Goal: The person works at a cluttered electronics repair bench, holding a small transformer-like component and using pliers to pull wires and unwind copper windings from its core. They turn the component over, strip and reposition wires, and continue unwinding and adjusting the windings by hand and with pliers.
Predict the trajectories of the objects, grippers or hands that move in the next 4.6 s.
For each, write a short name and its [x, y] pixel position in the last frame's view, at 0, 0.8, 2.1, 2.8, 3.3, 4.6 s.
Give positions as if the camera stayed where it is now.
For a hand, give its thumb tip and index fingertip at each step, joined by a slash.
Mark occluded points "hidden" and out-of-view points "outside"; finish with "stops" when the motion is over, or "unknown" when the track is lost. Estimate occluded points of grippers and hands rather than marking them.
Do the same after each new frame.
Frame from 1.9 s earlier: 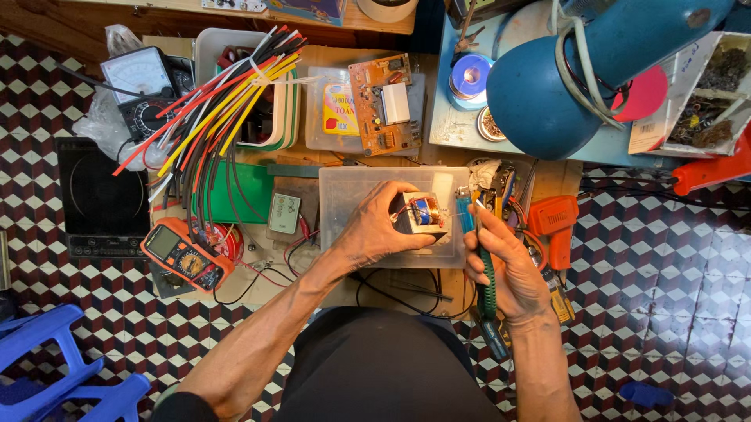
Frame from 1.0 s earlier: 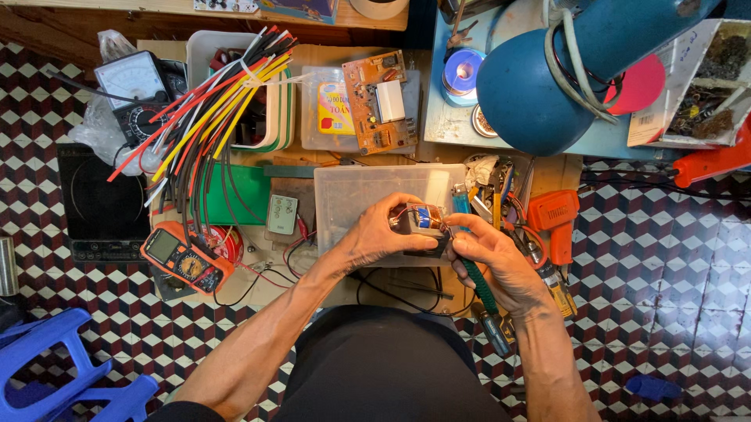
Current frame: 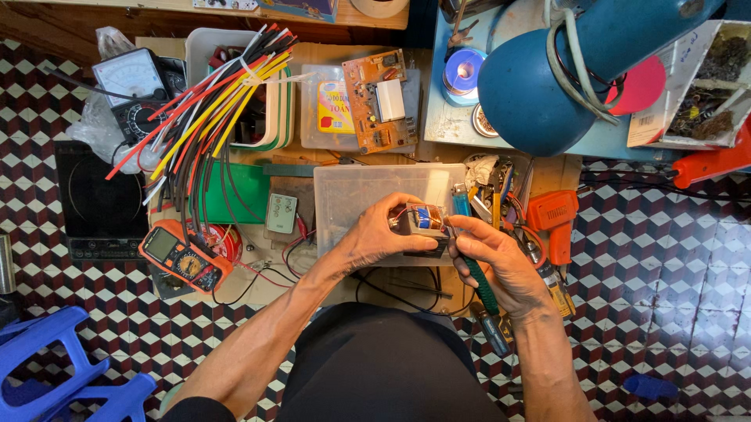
small transformer with blue tape and copper windings: [424, 224] [420, 229] [401, 229] [406, 231] [406, 236] [447, 215]
green-handled utility knife: [476, 274] [488, 277] [457, 283] [465, 285] [465, 288] [484, 270]
left hand: [429, 249]/[421, 208] [427, 253]/[418, 214] [411, 255]/[393, 207] [416, 255]/[399, 206] [411, 261]/[400, 211] [446, 239]/[441, 192]
right hand: [464, 240]/[449, 222] [485, 248]/[466, 226] [448, 250]/[429, 229] [463, 254]/[446, 234] [460, 261]/[445, 239] [478, 242]/[467, 220]

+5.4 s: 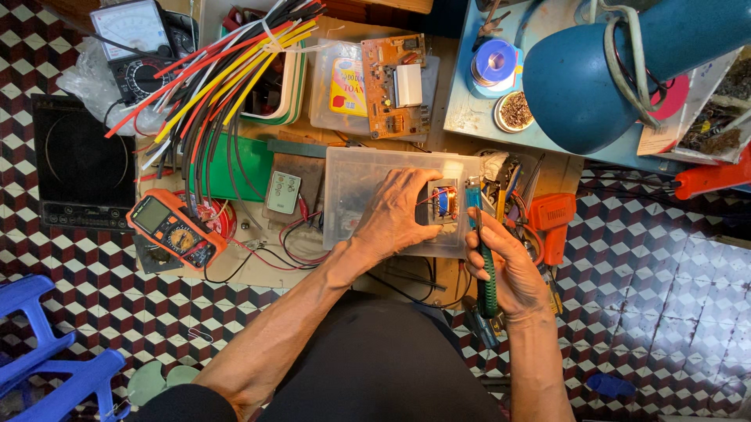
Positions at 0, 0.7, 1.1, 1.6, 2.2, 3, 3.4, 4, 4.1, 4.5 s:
small transformer with blue tape and copper windings: [441, 203] [446, 185] [445, 193] [440, 201] stops
green-handled utility knife: [487, 261] [507, 249] [491, 255] [480, 258] [505, 251] [488, 257] [496, 255] [491, 260] [489, 258] [493, 255]
left hand: [438, 229]/[438, 175] [453, 214]/[444, 160] [450, 214]/[440, 167] [446, 222]/[436, 177] [445, 221]/[435, 178] [452, 222]/[442, 177] stops
right hand: [490, 231]/[471, 212] [514, 219]/[495, 198] [484, 228]/[473, 198] [475, 226]/[462, 204] [509, 220]/[490, 196] [486, 223]/[468, 201] [498, 221]/[474, 200] [492, 224]/[472, 205] [489, 220]/[471, 206] [495, 214]/[474, 203]

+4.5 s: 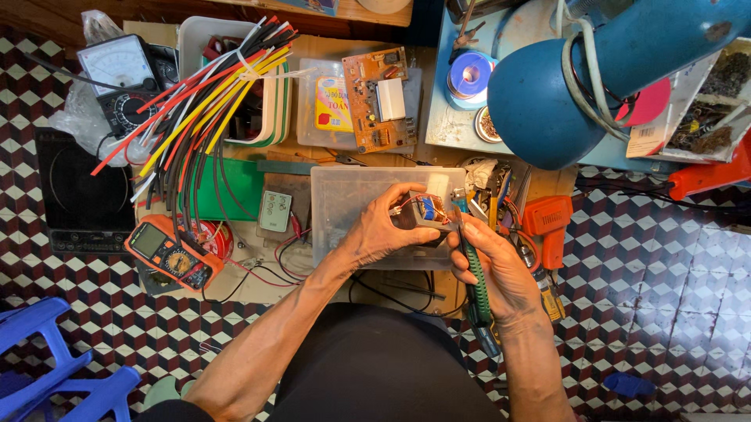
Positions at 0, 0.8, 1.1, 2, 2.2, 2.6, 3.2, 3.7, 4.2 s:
green-handled utility knife: [474, 267] [485, 276] [469, 277] [479, 272] [494, 266] [466, 276] [491, 263] [474, 264] [498, 262]
left hand: [434, 238]/[424, 190] [435, 241]/[423, 191] [435, 240]/[417, 189] [429, 242]/[415, 188] [429, 241]/[416, 188] [429, 239]/[417, 188] [433, 233]/[411, 181] [434, 234]/[416, 181] [428, 234]/[412, 188]
right hand: [473, 227]/[454, 216] [487, 243]/[466, 223] [468, 243]/[453, 218] [478, 234]/[459, 218] [497, 228]/[478, 211] [461, 237]/[446, 218] [490, 227]/[469, 206] [468, 228]/[448, 211] [501, 226]/[478, 206]

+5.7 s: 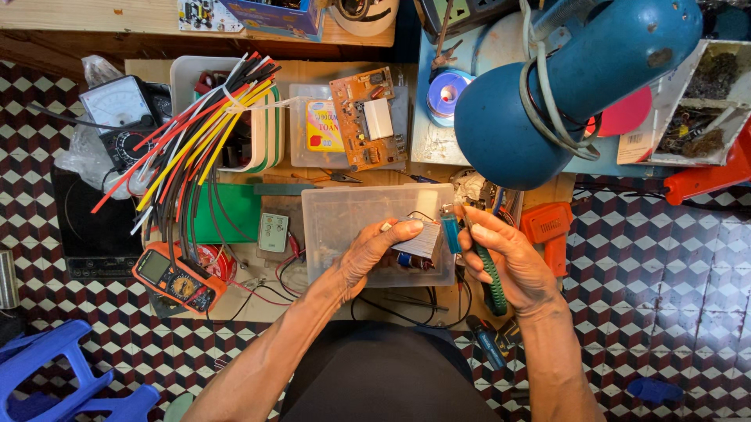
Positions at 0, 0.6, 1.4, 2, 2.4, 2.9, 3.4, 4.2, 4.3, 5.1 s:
small transformer with blue tape and copper windings: [417, 244] [414, 241] [415, 245] [409, 242] [409, 242] [407, 244] [407, 246] [400, 254] stops
green-handled utility knife: [487, 264] [470, 268] [480, 266] [467, 274] [462, 274] [459, 275] [473, 268] [463, 279] [462, 279] [475, 273]
left hand: [411, 227]/[419, 234] [405, 215]/[418, 225] [405, 221]/[417, 235] [405, 228]/[411, 233] [406, 231]/[406, 226] [405, 232]/[407, 227] [403, 232]/[404, 236] [396, 232]/[413, 244] [395, 233]/[414, 244] [389, 237]/[407, 247]
right hand: [481, 228]/[457, 210] [458, 236]/[438, 212] [469, 232]/[447, 215] [459, 241]/[436, 216] [451, 240]/[430, 217] [445, 239]/[426, 219] [463, 234]/[443, 214] [443, 245]/[425, 227] [442, 245]/[425, 227] [463, 238]/[447, 220]

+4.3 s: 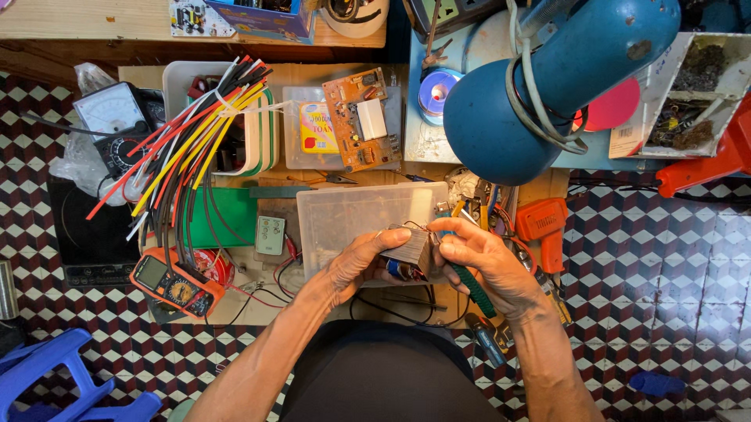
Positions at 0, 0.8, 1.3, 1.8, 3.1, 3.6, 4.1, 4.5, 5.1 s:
small transformer with blue tape and copper windings: [406, 253] [404, 258] [403, 257] [403, 258] [400, 254] [402, 252] [401, 251] [399, 250] [387, 243]
green-handled utility knife: [465, 275] [477, 270] [467, 279] [467, 277] [486, 274] [458, 278] [466, 273] [473, 277] [481, 273]
left hand: [401, 234]/[418, 244] [396, 237]/[412, 247] [391, 231]/[410, 239] [391, 232]/[411, 242] [387, 231]/[406, 241] [398, 234]/[414, 243] [395, 234]/[411, 244] [395, 233]/[409, 244] [378, 229]/[392, 235]
right hand: [446, 244]/[429, 228] [465, 237]/[450, 221] [443, 253]/[430, 223] [441, 250]/[426, 229] [475, 241]/[457, 219] [440, 245]/[422, 226] [452, 236]/[430, 224] [463, 239]/[438, 224] [477, 225]/[449, 223]

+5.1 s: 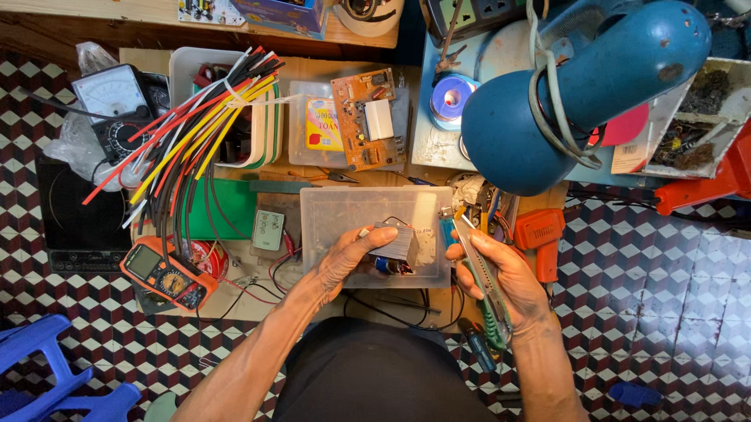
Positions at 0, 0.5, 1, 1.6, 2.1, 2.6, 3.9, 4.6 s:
small transformer with blue tape and copper windings: [393, 247] [392, 246] [393, 244] [405, 229] [423, 209] [422, 221] stops
green-handled utility knife: [485, 282] [485, 284] [478, 285] [457, 325] [483, 248] [471, 249] [477, 246] [503, 247]
left hand: [387, 233]/[397, 239] [386, 234]/[395, 241] [387, 233]/[399, 236] [398, 212]/[411, 220] [419, 190]/[426, 203] [419, 199]/[428, 213] [421, 202]/[426, 213] [422, 209]/[424, 218]
right hand: [482, 234]/[455, 230] [481, 235]/[456, 223] [485, 236]/[472, 248] [475, 284]/[444, 272] [478, 210]/[459, 195] [458, 217]/[440, 195] [467, 208]/[445, 199] [498, 205]/[477, 197]

